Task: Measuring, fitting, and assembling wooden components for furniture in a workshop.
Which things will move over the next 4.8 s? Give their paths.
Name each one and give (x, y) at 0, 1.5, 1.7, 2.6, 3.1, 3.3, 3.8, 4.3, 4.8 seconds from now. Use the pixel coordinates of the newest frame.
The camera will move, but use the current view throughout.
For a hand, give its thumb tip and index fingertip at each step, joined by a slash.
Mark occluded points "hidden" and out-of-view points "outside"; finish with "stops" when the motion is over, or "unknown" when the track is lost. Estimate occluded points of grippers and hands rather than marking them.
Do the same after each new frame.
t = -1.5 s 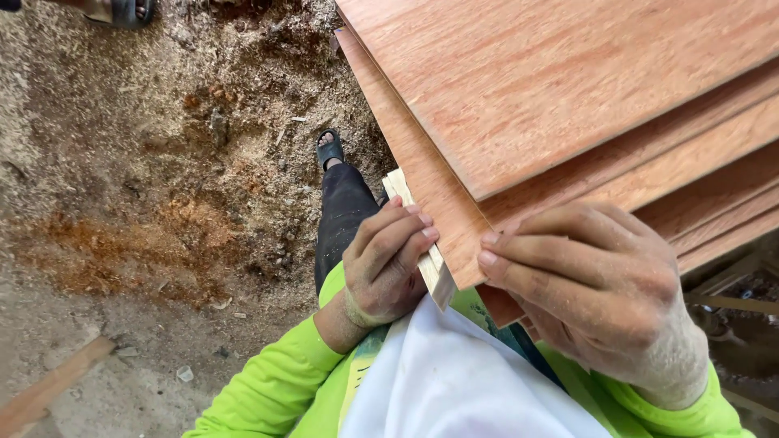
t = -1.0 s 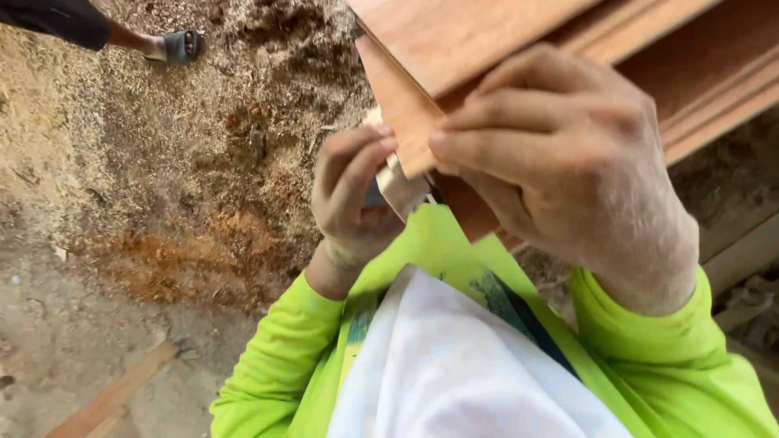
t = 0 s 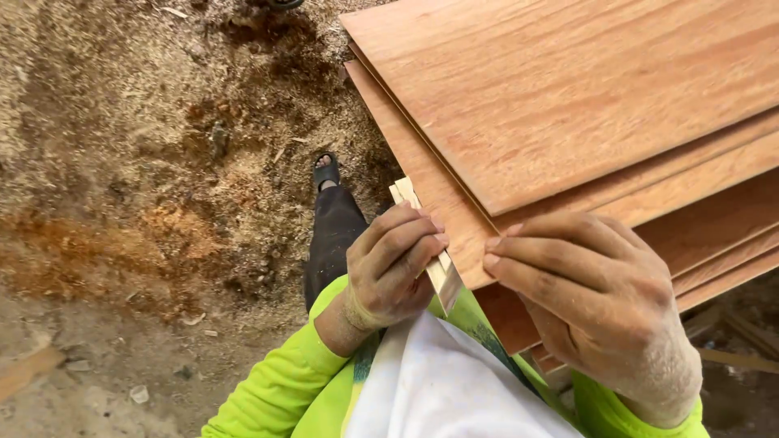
short grooved wood block: (428, 247) (408, 249) (405, 252) (413, 270) (418, 276) (409, 276) (365, 248) (394, 269) (407, 285)
left hand: (432, 249)/(438, 233) (396, 234)/(423, 208) (395, 225)/(419, 201) (405, 247)/(433, 249) (412, 254)/(429, 250) (401, 256)/(423, 243) (340, 197)/(354, 174) (393, 237)/(417, 224) (421, 244)/(416, 233)
right hand: (502, 274)/(491, 254) (415, 284)/(451, 303) (408, 290)/(445, 314) (409, 269)/(442, 280) (410, 249)/(453, 256) (404, 247)/(453, 254) (379, 246)/(443, 255) (358, 236)/(425, 235) (379, 260)/(437, 266)

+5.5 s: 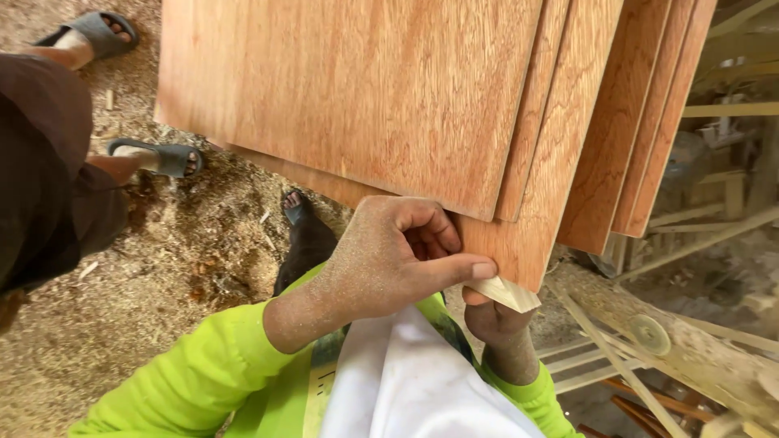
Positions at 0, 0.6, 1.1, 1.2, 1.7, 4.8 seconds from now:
short grooved wood block: (499, 292) (500, 289) (510, 277) (514, 273) (408, 264) outside
left hand: (483, 273)/(448, 265) (470, 281)/(469, 262) (466, 294)/(481, 290) (460, 294)/(482, 295) (297, 304)/(282, 295) outside
right hand: (469, 299)/(483, 263) (484, 298)/(495, 255) (471, 264)/(474, 256) (476, 254)/(477, 241) (410, 265)/(408, 238) outside

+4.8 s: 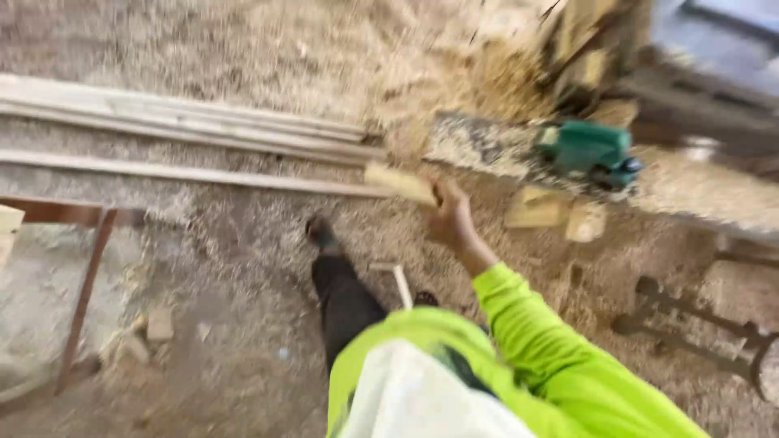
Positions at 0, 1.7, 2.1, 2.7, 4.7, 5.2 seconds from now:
left hand: (308, 406)/(317, 414) outside outside outside unknown
right hand: (418, 200)/(424, 181) outside outside (470, 17)/(459, 26) outside outside

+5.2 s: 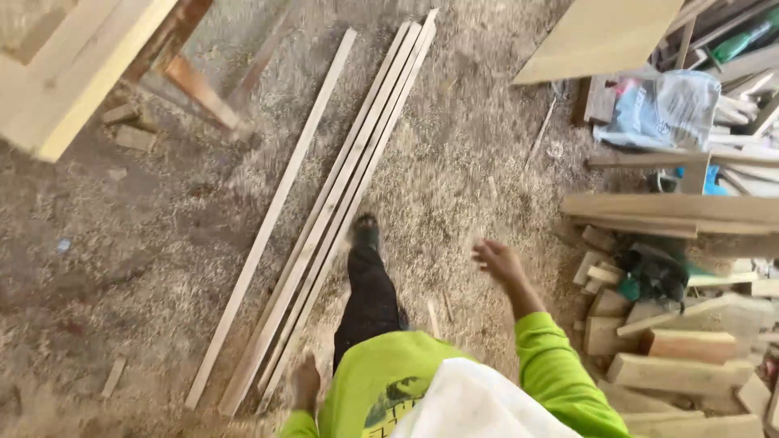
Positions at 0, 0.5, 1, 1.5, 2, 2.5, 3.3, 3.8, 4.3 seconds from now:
left hand: (310, 346)/(314, 359) (315, 117)/(316, 145) outside/(432, 3) outside outside outside outside outside outside
right hand: (477, 244)/(474, 244) (498, 204)/(496, 208) (602, 26)/(594, 37) outside outside outside outside outside outside

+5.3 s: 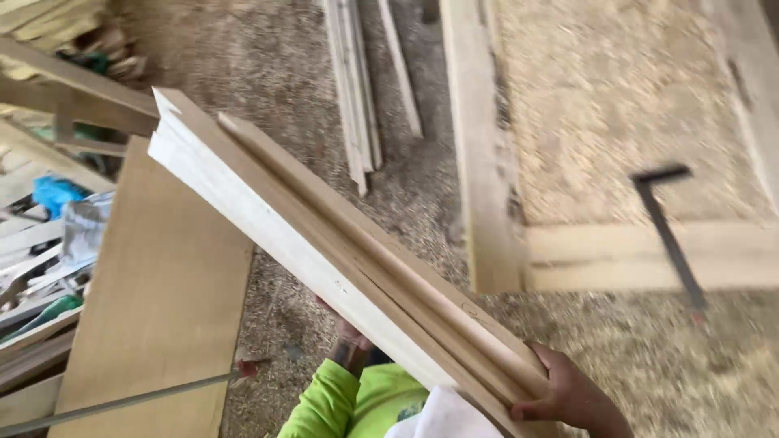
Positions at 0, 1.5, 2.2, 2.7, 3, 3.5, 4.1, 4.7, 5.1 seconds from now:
bundle of pale wooden strips: (353, 262) (238, 2) outside stops
left hand: (354, 239)/(403, 225) outside outside outside outside outside outside outside outside
right hand: (507, 403)/(516, 343) outside outside outside outside outside outside outside outside

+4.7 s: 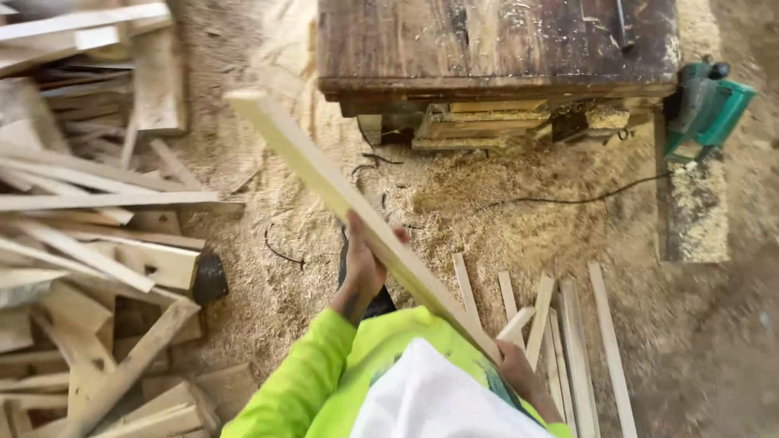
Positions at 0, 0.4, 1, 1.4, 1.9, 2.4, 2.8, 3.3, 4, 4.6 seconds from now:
long pale wooden strip: (371, 231) (412, 107) outside outside outside (447, 11) (468, 1) outside outside outside
left hand: (348, 215)/(386, 217) (416, 103)/(423, 132) outside/(450, 4) outside outside outside outside outside outside outside
right hand: (482, 354)/(482, 359) (440, 252)/(465, 269) (448, 144)/(454, 164) outside (436, 66)/(463, 40) (441, 65)/(471, 61) (459, 77)/(487, 70) (452, 72)/(479, 36) (454, 48)/(479, 15) (455, 58)/(478, 31)

